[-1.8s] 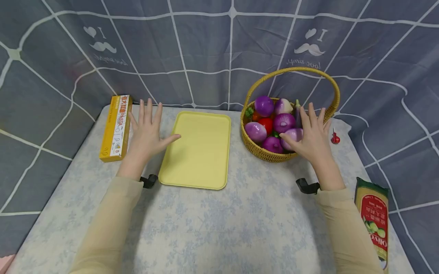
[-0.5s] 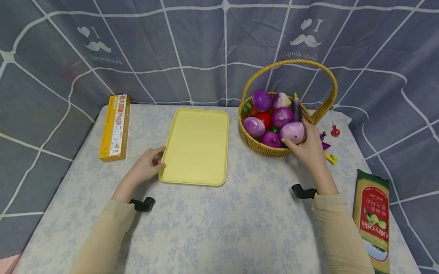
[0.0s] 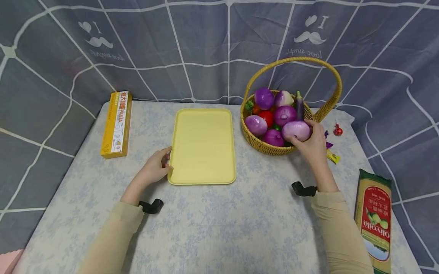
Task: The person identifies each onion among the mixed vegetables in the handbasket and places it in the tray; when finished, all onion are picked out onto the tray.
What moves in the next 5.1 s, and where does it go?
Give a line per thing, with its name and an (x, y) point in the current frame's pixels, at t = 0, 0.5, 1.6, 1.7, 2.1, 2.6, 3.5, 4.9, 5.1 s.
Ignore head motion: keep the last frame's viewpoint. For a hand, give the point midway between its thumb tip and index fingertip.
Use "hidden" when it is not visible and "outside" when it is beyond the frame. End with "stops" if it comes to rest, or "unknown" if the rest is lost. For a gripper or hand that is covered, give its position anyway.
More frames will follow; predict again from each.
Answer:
pale lilac onion: (296, 132) (287, 120) (195, 125) stops
striped magenta onion: (285, 116) (285, 116) (285, 116) (285, 116) (285, 116) (285, 116) (285, 116) (273, 115) (253, 117)
right hand: (295, 128) (286, 118) (195, 120) (195, 120) (199, 121) (238, 114) (284, 109) (273, 111) (254, 114)

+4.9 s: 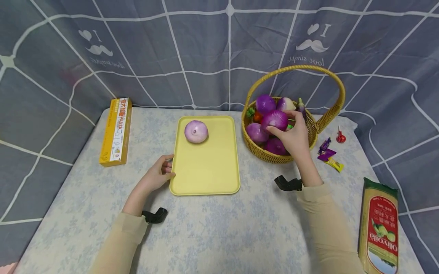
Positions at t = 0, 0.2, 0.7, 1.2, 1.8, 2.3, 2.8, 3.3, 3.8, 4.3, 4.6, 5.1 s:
striped magenta onion: (275, 123) (254, 125) (220, 132) stops
dark magenta onion: (276, 146) (276, 146) (276, 146) (276, 146) (276, 146) (276, 146) (276, 146) (276, 145) (278, 143) (250, 139) (215, 149) (194, 154)
right hand: (275, 119) (255, 122) (220, 129) (219, 129) (220, 127) (263, 127) (278, 129) (271, 142) (274, 139) (249, 135) (212, 143) (189, 150)

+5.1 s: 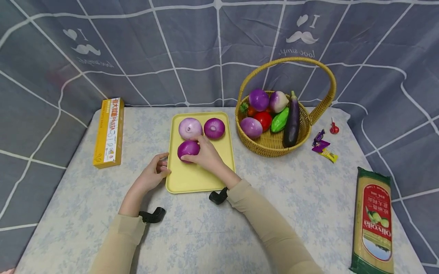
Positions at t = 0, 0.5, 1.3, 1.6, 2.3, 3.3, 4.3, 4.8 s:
light purple onion: (251, 127) (251, 127) (251, 127) (251, 127) (251, 127) (255, 126) (210, 151) (209, 148)
right hand: (184, 147) (183, 147) (243, 119) (253, 117) (251, 122) (252, 122) (211, 145) (212, 142)

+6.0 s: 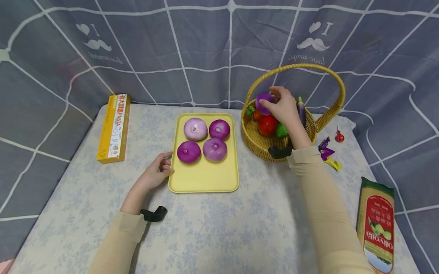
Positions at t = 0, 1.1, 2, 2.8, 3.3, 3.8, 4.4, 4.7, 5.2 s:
large violet onion: (265, 104) (264, 102) (233, 149) (190, 172) (190, 168) stops
right hand: (263, 93) (260, 100) (233, 146) (185, 176) (186, 171) (212, 143) (282, 95) (287, 91) (281, 94)

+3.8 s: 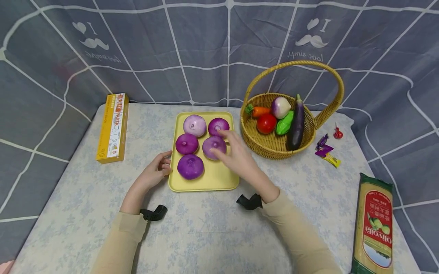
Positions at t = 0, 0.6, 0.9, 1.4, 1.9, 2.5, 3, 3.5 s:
white and purple onion: (281, 107) (281, 107) (281, 107) (278, 108) (278, 106) (280, 101) (253, 130) (218, 169)
right hand: (212, 142) (282, 93) (286, 88) (280, 92) (276, 101) (277, 98) (249, 129) (212, 171)

